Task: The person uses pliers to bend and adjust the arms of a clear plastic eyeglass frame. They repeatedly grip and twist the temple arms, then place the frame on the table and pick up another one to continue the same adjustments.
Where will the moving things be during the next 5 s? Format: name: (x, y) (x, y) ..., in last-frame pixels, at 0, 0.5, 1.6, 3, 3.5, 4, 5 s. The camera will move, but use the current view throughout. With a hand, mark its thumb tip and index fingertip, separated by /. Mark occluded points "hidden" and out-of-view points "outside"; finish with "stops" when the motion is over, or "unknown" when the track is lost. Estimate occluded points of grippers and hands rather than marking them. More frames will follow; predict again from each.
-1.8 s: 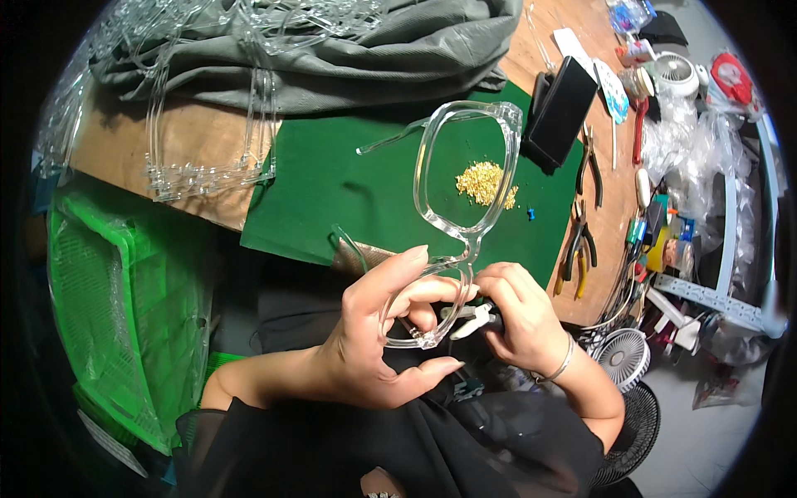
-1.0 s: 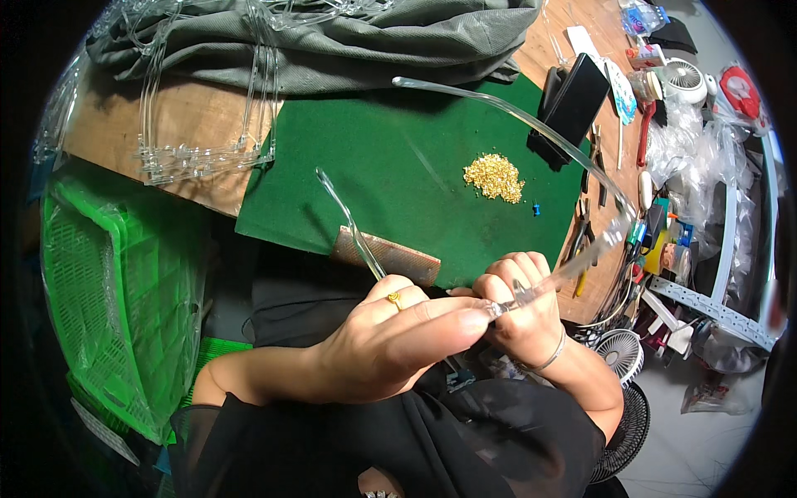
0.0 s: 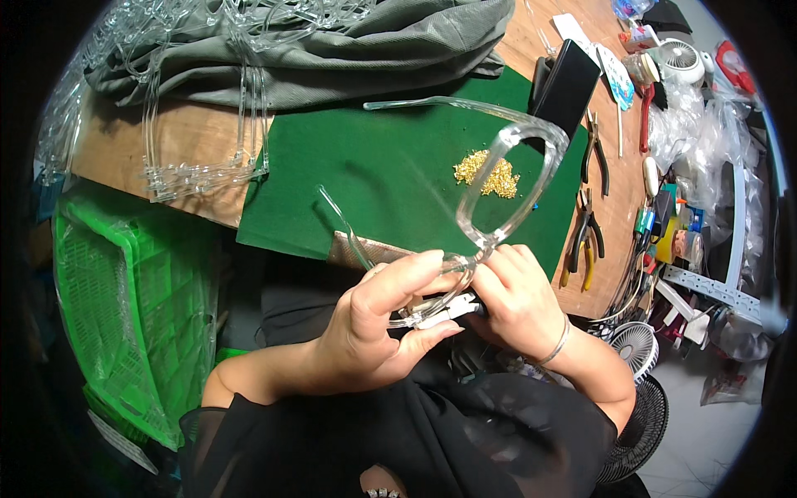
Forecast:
clear plastic eyeglass frame: (481, 251) (379, 166) (310, 156) (411, 308) (420, 311) (429, 314) (407, 316)
black-handled pliers with white padded jaws: (478, 305) (464, 339) (460, 313) (532, 288) (520, 323) (526, 319) (486, 335)
left hand: (445, 327)/(423, 249) (413, 293)/(334, 185) (380, 267)/(300, 182) (430, 335)/(436, 267) (434, 362)/(449, 297) (431, 358)/(446, 297) (422, 361)/(437, 312)
right hand: (471, 298)/(472, 282) (449, 373)/(439, 362) (440, 328)/(429, 305) (464, 267)/(481, 258) (447, 309)/(465, 295) (446, 318)/(469, 297) (459, 361)/(464, 347)

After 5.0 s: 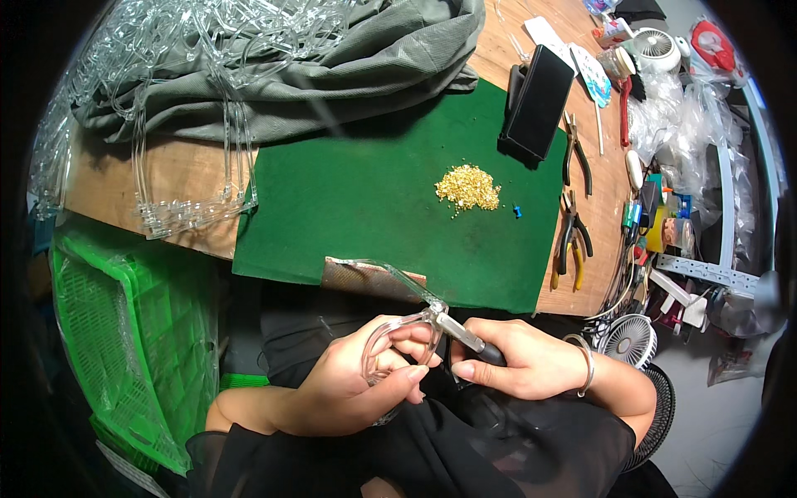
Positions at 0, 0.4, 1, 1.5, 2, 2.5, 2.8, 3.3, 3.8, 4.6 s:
clear plastic eyeglass frame: (401, 334) (410, 330) (405, 329) (405, 325) (384, 321) (400, 319) (417, 334) (428, 337) (433, 341) (409, 337)
black-handled pliers with white padded jaws: (478, 346) (480, 340) (479, 337) (472, 331) (470, 221) (491, 217) (514, 343) (524, 340) (527, 333) (490, 354)
left hand: (418, 375)/(429, 328) (427, 368)/(422, 315) (422, 367)/(427, 312) (415, 360)/(417, 317) (402, 370)/(412, 302) (418, 358)/(424, 294) (435, 374)/(442, 315) (441, 387)/(452, 328) (438, 387)/(449, 331) (429, 380)/(435, 331)
right hand: (454, 372)/(459, 358) (448, 354)/(475, 352) (454, 362)/(452, 349) (442, 352)/(465, 342) (463, 230)/(471, 219) (467, 238)/(472, 230) (449, 318)/(462, 314) (451, 336)/(465, 324) (453, 342)/(468, 323) (464, 380)/(463, 363)

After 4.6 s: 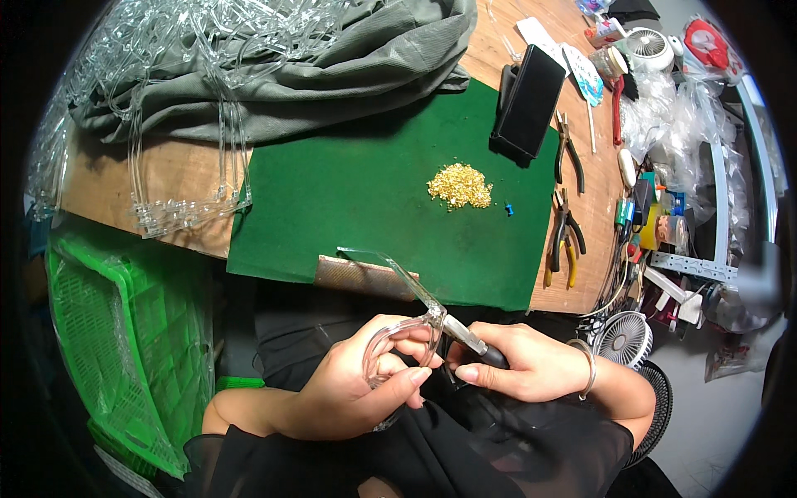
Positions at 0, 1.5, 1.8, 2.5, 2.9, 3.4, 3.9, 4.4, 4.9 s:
clear plastic eyeglass frame: (401, 334) (406, 351) (409, 363) (399, 361) (369, 359) (351, 372) (380, 333) (385, 340) (386, 337)
black-handled pliers with white padded jaws: (483, 350) (474, 337) (472, 345) (460, 351) (483, 300) (478, 260) (467, 262) (453, 341) (458, 344)
left hand: (422, 376)/(428, 327) (398, 382)/(419, 352) (401, 394)/(423, 370) (379, 381)/(414, 363) (385, 407)/(404, 344) (383, 386)/(415, 315) (396, 375)/(409, 306) (392, 371)/(399, 318) (396, 364)/(402, 324)
right hand: (458, 376)/(457, 360) (469, 339)/(459, 309) (468, 351)/(454, 321) (453, 355)/(463, 335) (462, 320)/(462, 288) (456, 274)/(450, 228) (439, 277)/(448, 270) (432, 364)/(428, 340) (428, 362)/(445, 354)

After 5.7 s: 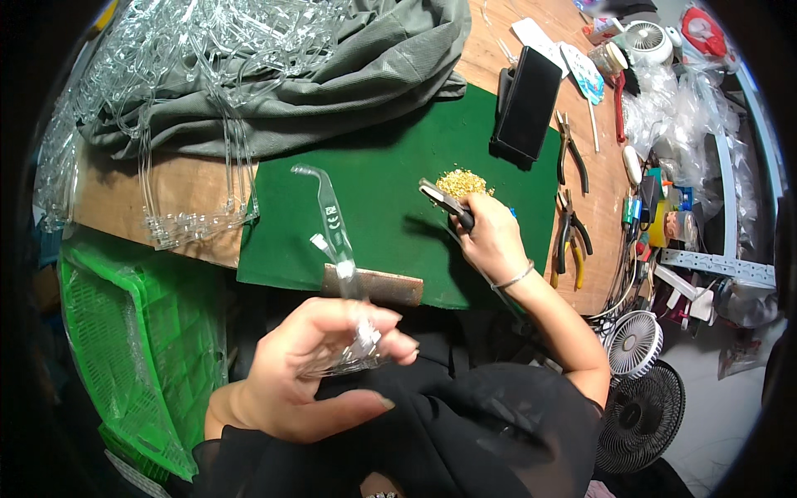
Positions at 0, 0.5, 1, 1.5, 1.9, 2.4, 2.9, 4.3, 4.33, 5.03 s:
clear plastic eyeglass frame: (351, 317) (360, 264) (372, 290) (391, 312) (385, 309) (389, 312) stops
black-handled pliers with white padded jaws: (458, 213) (448, 206) (505, 276) (492, 338) (492, 335) (494, 339) (495, 344) (486, 354) stops
left hand: (382, 407)/(371, 313) (400, 284)/(388, 243) (422, 317)/(403, 278) (430, 350)/(412, 275) (430, 353)/(417, 282) (429, 355)/(420, 289) (428, 355)/(421, 291) stops
right hand: (455, 223)/(464, 209) (443, 211)/(455, 205) (451, 272)/(461, 269) (419, 333)/(432, 321) (417, 337)/(429, 323) (419, 344)/(431, 327) (423, 341)/(434, 330) (418, 346)/(434, 332) stops

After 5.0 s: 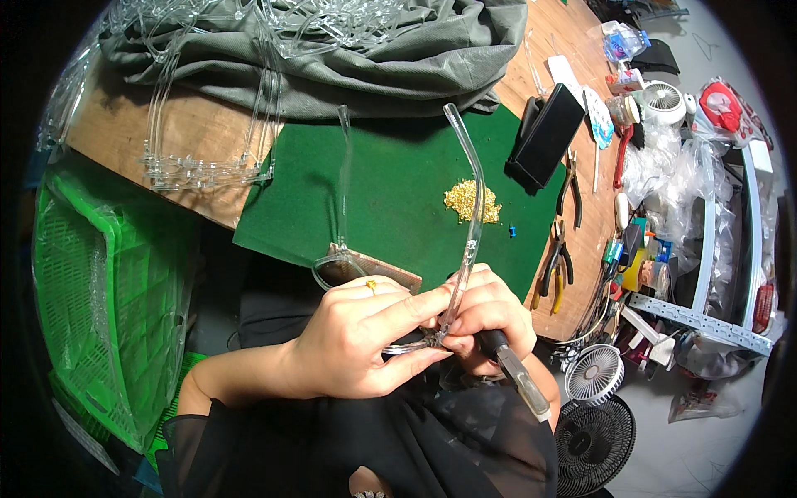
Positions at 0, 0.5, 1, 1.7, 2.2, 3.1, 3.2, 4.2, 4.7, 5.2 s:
black-handled pliers with white padded jaws: (501, 352) (501, 358) (500, 356) (496, 352) (475, 333) (496, 322) (497, 319) (512, 325) (490, 312) (495, 301)
left hand: (429, 349)/(445, 290) (432, 352)/(447, 290) (432, 352)/(447, 291) (434, 351)/(450, 286) (423, 355)/(439, 291) (437, 355)/(452, 294) (437, 354)/(453, 293) (435, 365)/(454, 290) (434, 352)/(450, 285) (438, 354)/(454, 284)
right hand: (430, 340)/(452, 325) (433, 341)/(453, 331) (429, 345)/(451, 330) (429, 345)/(446, 326) (449, 334)/(452, 310) (438, 334)/(445, 325) (437, 335)/(446, 325) (455, 337)/(454, 319) (441, 326)/(436, 319) (443, 324)/(440, 318)

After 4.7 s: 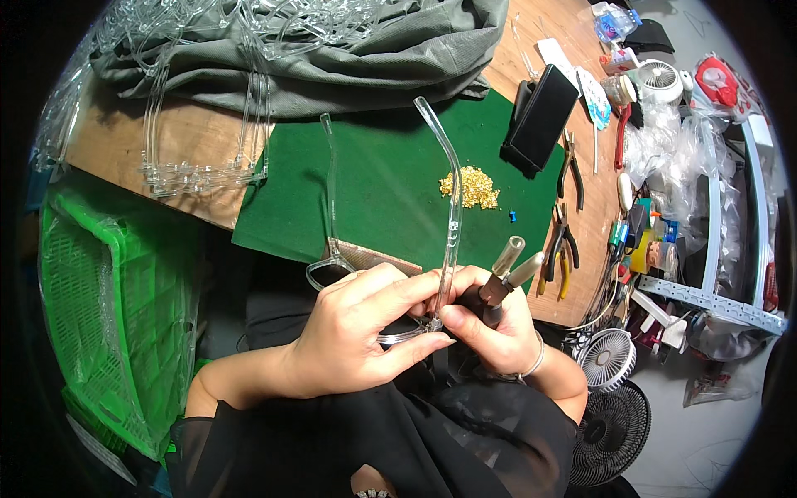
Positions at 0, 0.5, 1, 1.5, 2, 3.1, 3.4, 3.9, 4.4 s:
clear plastic eyeglass frame: (396, 296) (396, 298) (388, 299) (392, 302) (392, 293) (384, 231) (382, 241) (401, 273) (412, 293)
black-handled pliers with white padded jaws: (491, 296) (495, 285) (499, 309) (468, 331) (468, 332) (484, 228) (462, 211) (521, 299) (515, 334)
left hand: (435, 341)/(446, 270) (439, 343)/(450, 269) (426, 346)/(437, 276) (417, 346)/(439, 289) (427, 356)/(445, 311) (407, 293)/(414, 226) (416, 324)/(404, 233) (435, 323)/(443, 255) (446, 342)/(454, 275)
right hand: (440, 313)/(436, 306) (442, 311)/(439, 305) (458, 320)/(457, 296) (452, 339)/(459, 314) (449, 316)/(472, 315) (470, 233)/(479, 221) (457, 216)/(464, 206) (463, 282)/(474, 278) (442, 326)/(460, 312)

